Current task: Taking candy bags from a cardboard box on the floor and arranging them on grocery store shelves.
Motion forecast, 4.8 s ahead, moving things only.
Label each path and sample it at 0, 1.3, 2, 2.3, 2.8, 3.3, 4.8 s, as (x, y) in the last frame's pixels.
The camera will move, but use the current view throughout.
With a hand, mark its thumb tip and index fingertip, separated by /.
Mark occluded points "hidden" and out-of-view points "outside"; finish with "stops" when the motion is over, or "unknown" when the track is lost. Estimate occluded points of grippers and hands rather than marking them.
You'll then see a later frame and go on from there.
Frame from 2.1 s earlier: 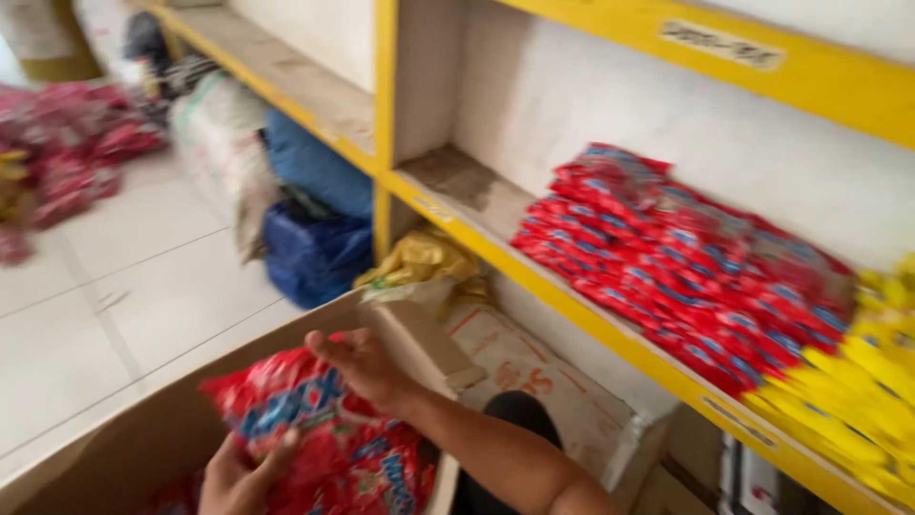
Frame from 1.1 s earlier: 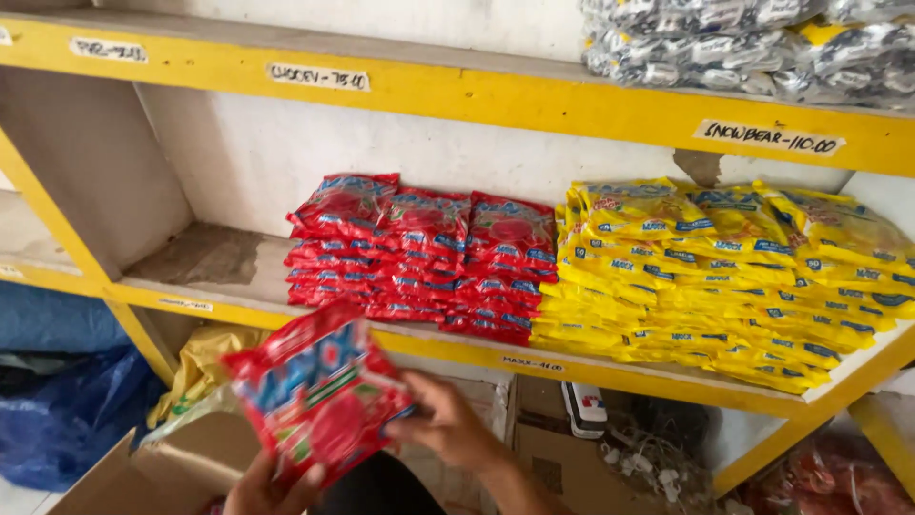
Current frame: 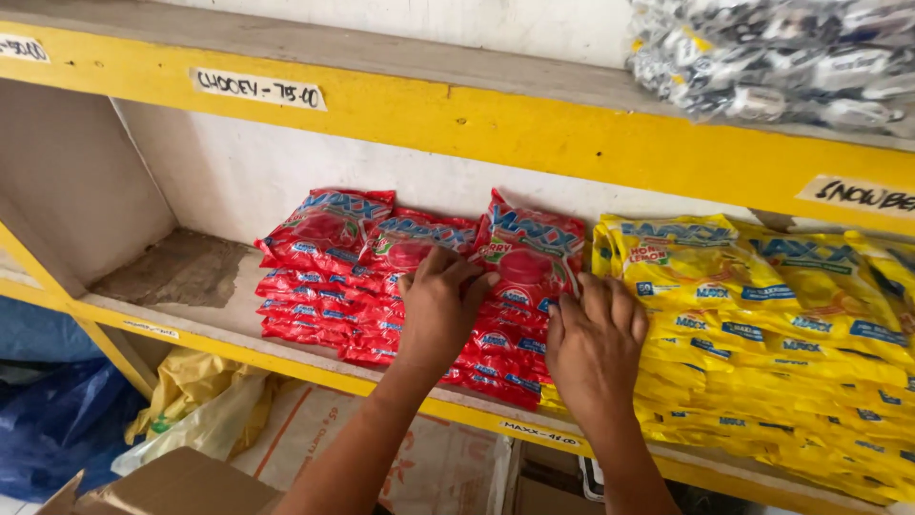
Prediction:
left hand: (493, 278)/(483, 274) outside outside outside outside outside unknown
right hand: (553, 312)/(564, 295) outside outside outside outside outside outside

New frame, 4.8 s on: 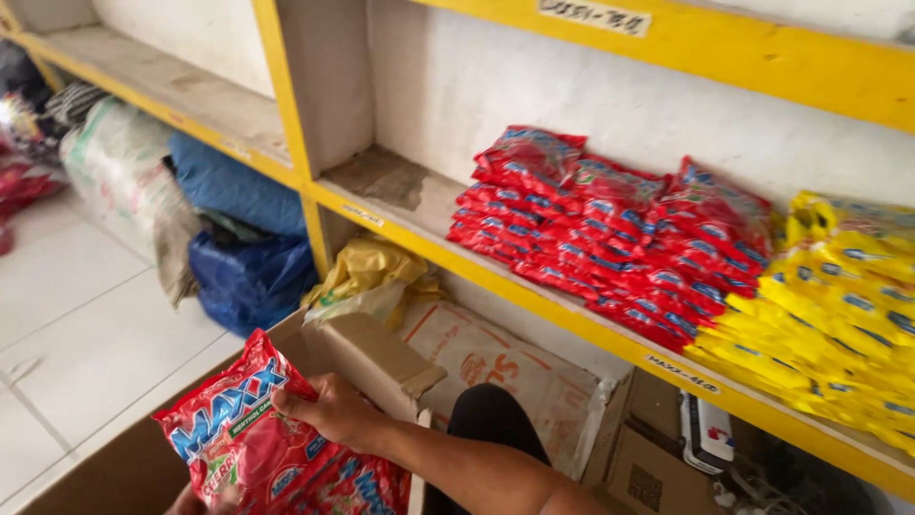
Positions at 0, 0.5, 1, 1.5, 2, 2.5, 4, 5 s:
red MAXX candy bag: (243, 429) (288, 383) (491, 309) (611, 168) (626, 169) (600, 185) stops
red MAXX candy bag: hidden hidden hidden hidden hidden hidden outside (225, 425)
right hand: (276, 397)/(290, 422) (355, 433)/(342, 401) (545, 366)/(536, 332) (641, 212)/(667, 175) (672, 200)/(673, 193) (466, 317)/(464, 305) outside (235, 376)/(253, 373)

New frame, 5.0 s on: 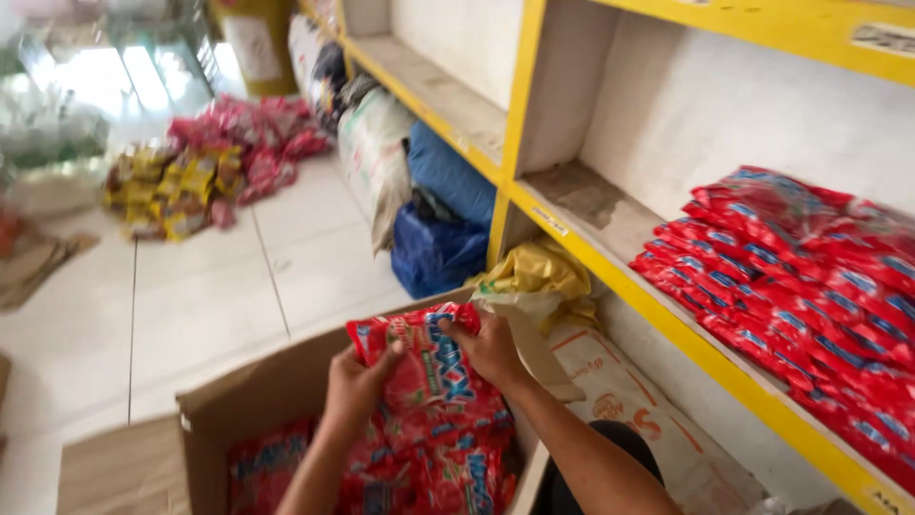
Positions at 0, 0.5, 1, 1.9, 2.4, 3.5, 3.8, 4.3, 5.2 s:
red MAXX candy bag: (417, 365) (419, 341) (413, 337) (470, 356) (431, 413) (690, 259) (733, 197) (731, 213) (745, 210)
left hand: (398, 348)/(398, 346) (405, 347)/(397, 344) (375, 349)/(393, 348) (406, 367)/(423, 367) (430, 422)/(423, 425) (661, 288)/(659, 277) (713, 199)/(708, 199) (711, 197)/(717, 189) (401, 408)/(418, 425)
right hand: (438, 327)/(448, 330) (483, 293)/(459, 303) (477, 302)/(476, 330) (515, 283)/(510, 304) (429, 374)/(450, 357) (731, 348)/(745, 306) (771, 293)/(786, 250) (759, 302)/(767, 254) (483, 421)/(470, 398)

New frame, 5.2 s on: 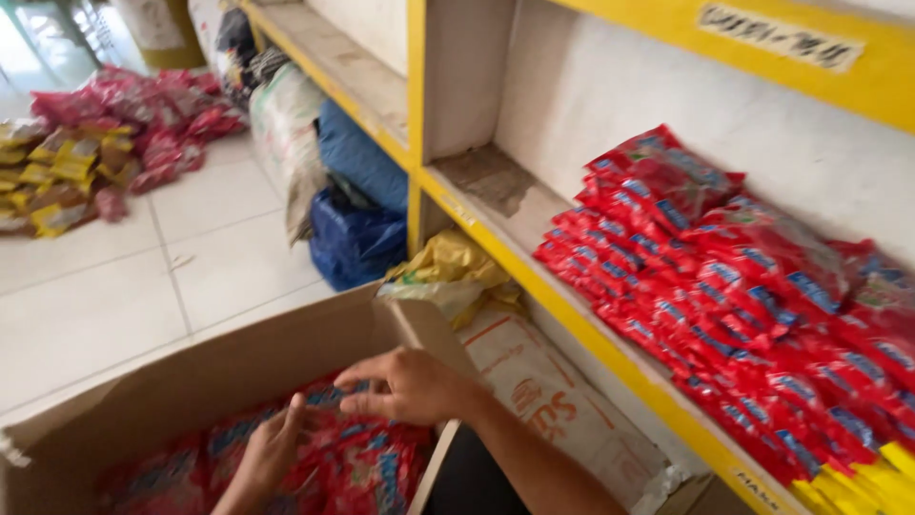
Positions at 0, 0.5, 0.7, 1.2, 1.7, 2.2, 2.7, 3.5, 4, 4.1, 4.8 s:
red MAXX candy bag: hidden (351, 483) (351, 483) (339, 491) (287, 407) (235, 422) (224, 446) (217, 432) (210, 435) (207, 435) (256, 432)
left hand: (297, 400)/(320, 414) (305, 447)/(305, 435) (310, 488)/(311, 489) (319, 487)/(319, 481) (293, 436)/(275, 446) (247, 428)/(241, 406) (235, 429)/(225, 416) (185, 422)/(193, 423) (153, 424)/(170, 437) (151, 426)/(169, 438) (219, 435)/(222, 435)
right hand: (348, 407)/(342, 383) (290, 458)/(287, 444) (314, 479)/(305, 473) (356, 492)/(351, 483) (306, 415)/(315, 393) (293, 382)/(291, 365) (276, 393)/(281, 379) (298, 367)/(292, 354) (308, 342)/(301, 347) (307, 339)/(300, 345) (317, 324)/(325, 329)

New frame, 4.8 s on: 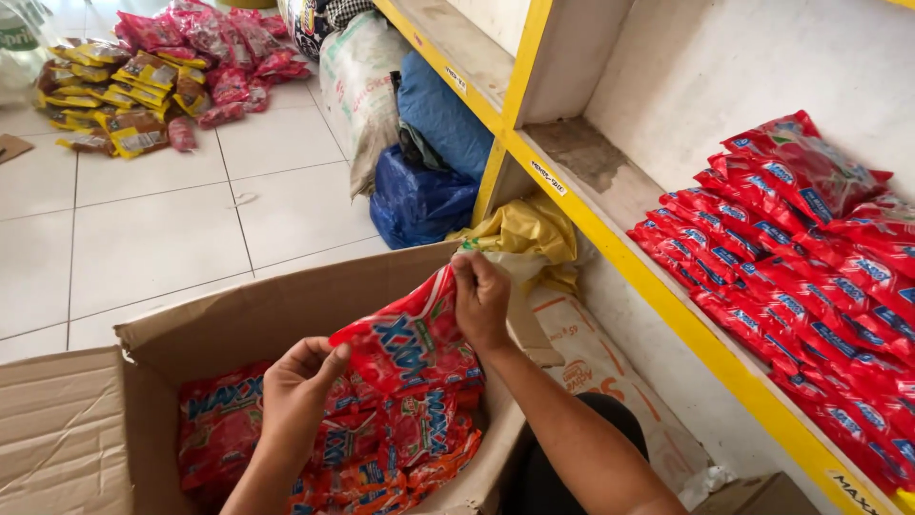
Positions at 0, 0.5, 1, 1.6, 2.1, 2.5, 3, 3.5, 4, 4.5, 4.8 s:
red MAXX candy bag: (412, 340) (396, 318) (343, 355) (354, 357) (360, 363) (312, 359) (334, 320) (372, 326) (595, 353) outside outside
left hand: (341, 347)/(341, 349) (330, 343)/(369, 363) (351, 364)/(355, 356) (319, 349)/(329, 350) (322, 351)/(335, 351) (304, 349)/(312, 350) (317, 364)/(275, 350) (353, 364)/(356, 357) (519, 388)/(520, 355) (906, 306)/(906, 279) outside
right hand: (454, 255)/(454, 264) (398, 316)/(399, 319) (378, 333)/(388, 302) (377, 357)/(373, 343) (397, 303)/(380, 324) (369, 378)/(368, 337) (379, 348)/(362, 322) (412, 378)/(404, 339) (630, 421)/(623, 411) outside outside

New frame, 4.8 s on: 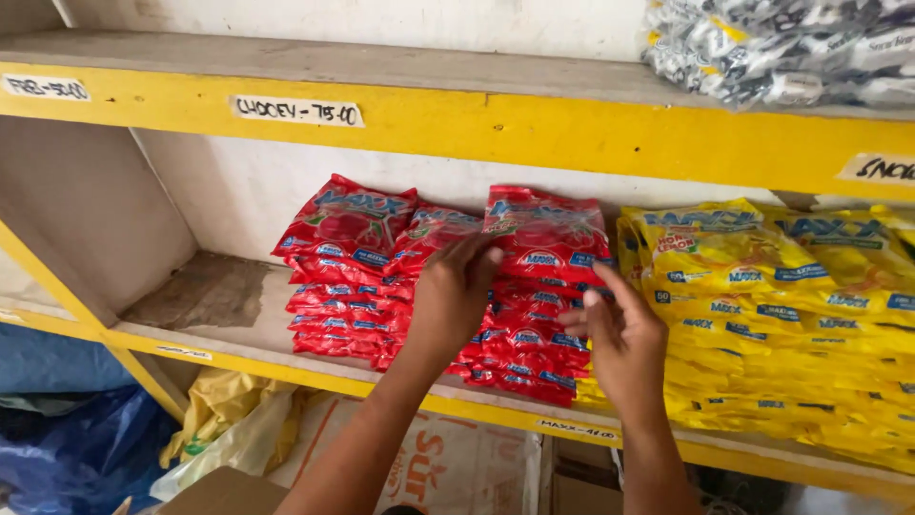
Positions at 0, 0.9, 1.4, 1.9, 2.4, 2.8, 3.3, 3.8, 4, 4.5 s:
left hand: (497, 258)/(489, 233) (523, 276)/(522, 239) (337, 444)/(327, 415) outside outside outside outside outside outside outside
right hand: (589, 297)/(591, 272) (531, 300)/(575, 251) (360, 410)/(366, 375) outside outside outside outside outside outside outside

